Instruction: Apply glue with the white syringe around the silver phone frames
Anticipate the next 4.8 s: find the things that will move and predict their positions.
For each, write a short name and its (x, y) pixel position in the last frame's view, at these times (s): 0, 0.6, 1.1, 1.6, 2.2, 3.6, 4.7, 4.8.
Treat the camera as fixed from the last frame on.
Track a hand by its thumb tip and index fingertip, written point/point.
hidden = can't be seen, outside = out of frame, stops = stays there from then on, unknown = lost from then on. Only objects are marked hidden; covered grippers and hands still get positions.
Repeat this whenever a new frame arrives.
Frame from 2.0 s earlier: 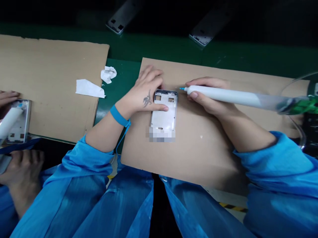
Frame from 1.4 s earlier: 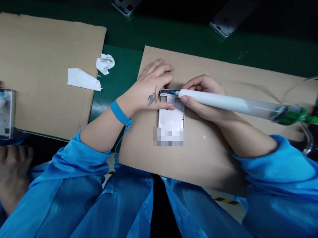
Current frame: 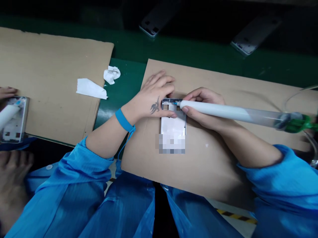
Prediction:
white glue syringe: (237, 114) (237, 110) (241, 108) (241, 107) (240, 107) (239, 108) (278, 68) (281, 57)
silver phone frame: (173, 125) (173, 126) (173, 125) (174, 125) (174, 125) hidden (263, 58) (276, 45)
right hand: (179, 106)/(185, 102) (178, 106)/(185, 102) (178, 106)/(187, 102) (181, 104)/(188, 100) (181, 101)/(188, 99) (180, 104)/(188, 100) (259, 49)/(271, 43) (268, 42)/(288, 34)

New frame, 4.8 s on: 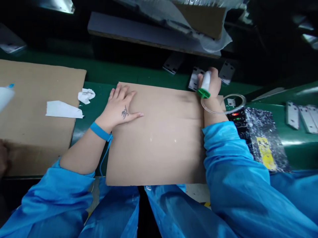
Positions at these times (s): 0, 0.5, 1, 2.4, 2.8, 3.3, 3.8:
white glue syringe: (206, 83) (170, 76) (180, 81) (190, 125) (187, 123) (188, 119) (187, 120)
silver phone frame: (196, 79) (221, 89) stops
silver phone frame: (174, 63) (181, 58) (186, 66) (154, 135) (152, 138) (147, 136) (147, 136)
left hand: (145, 118)/(136, 93) (143, 117)/(136, 93) (141, 117)/(132, 92) (149, 124)/(147, 104) (153, 131)/(147, 117) (155, 129)/(149, 117) (153, 128)/(151, 116)
right hand: (197, 75)/(205, 71) (162, 73)/(173, 61) (174, 74)/(182, 64) (169, 120)/(158, 109) (157, 118)/(157, 109) (152, 119)/(156, 114) (151, 119)/(155, 115)

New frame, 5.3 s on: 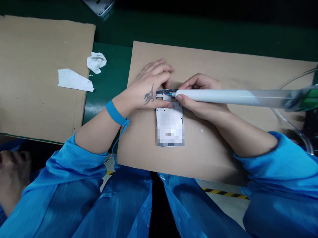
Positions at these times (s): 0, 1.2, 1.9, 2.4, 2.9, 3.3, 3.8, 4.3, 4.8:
white glue syringe: (236, 97) (237, 96) (238, 95) (235, 96) (236, 93) (236, 95) (237, 95) (247, 95) (246, 61)
silver phone frame: (169, 118) (167, 118) (165, 118) (165, 118) (171, 118) (168, 118) (172, 118) (172, 119) (222, 43)
left hand: (170, 107)/(170, 93) (172, 108)/(170, 93) (172, 110)/(170, 94) (172, 109)/(170, 94) (173, 110)/(170, 93) (173, 109)/(169, 93) (174, 109)/(170, 93) (175, 101)/(167, 88) (162, 94)/(153, 56)
right hand: (171, 97)/(179, 92) (171, 95)/(184, 92) (172, 92)/(183, 90) (171, 95)/(180, 90) (170, 94)/(181, 89) (171, 93)/(180, 89) (172, 93)/(180, 89) (185, 89)/(186, 88) (223, 49)/(240, 28)

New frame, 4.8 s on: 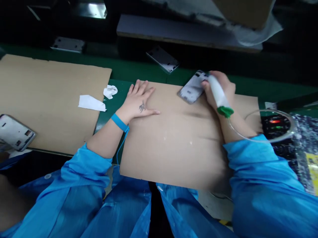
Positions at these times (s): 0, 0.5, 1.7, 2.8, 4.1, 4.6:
white glue syringe: (218, 94) (174, 70) (223, 116) (209, 119) (211, 117) (213, 116)
silver phone frame: (193, 87) (247, 57) (247, 57) (247, 57) hidden hidden
silver phone frame: (163, 58) (167, 53) (163, 135) stops
left hand: (160, 114)/(153, 88) (158, 113)/(156, 91) (164, 124)/(162, 111) (165, 126)/(163, 115) stops
right hand: (200, 85)/(209, 75) (169, 72)/(184, 54) (186, 108)/(185, 104) (167, 117)/(173, 114) stops

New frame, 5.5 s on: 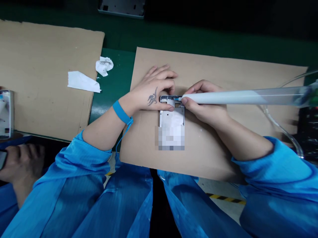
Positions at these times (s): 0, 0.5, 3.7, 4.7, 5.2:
white glue syringe: (240, 97) (241, 97) (236, 45) hidden hidden
silver phone frame: (172, 122) (172, 122) outside stops
left hand: (172, 111)/(169, 98) (172, 111)/(169, 98) (157, 82)/(157, 63) (162, 92)/(157, 66) (155, 94)/(164, 85)
right hand: (175, 101)/(186, 96) (175, 99)/(187, 96) (214, 32)/(223, 12) unknown

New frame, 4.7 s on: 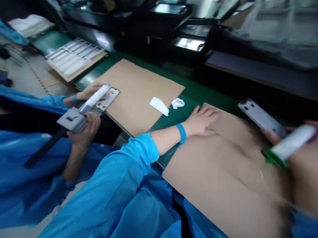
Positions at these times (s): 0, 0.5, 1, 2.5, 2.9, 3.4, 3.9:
white glue syringe: hidden hidden (257, 179) outside outside (310, 175) (302, 172)
silver phone frame: hidden hidden (216, 155) (209, 137) (222, 156) (227, 160) (228, 161)
left hand: (215, 132)/(218, 112) (209, 131)/(220, 128) (217, 143)/(219, 135) (225, 151)/(216, 125) (230, 155)/(223, 133) (230, 159)/(227, 140) (231, 159)/(230, 141)

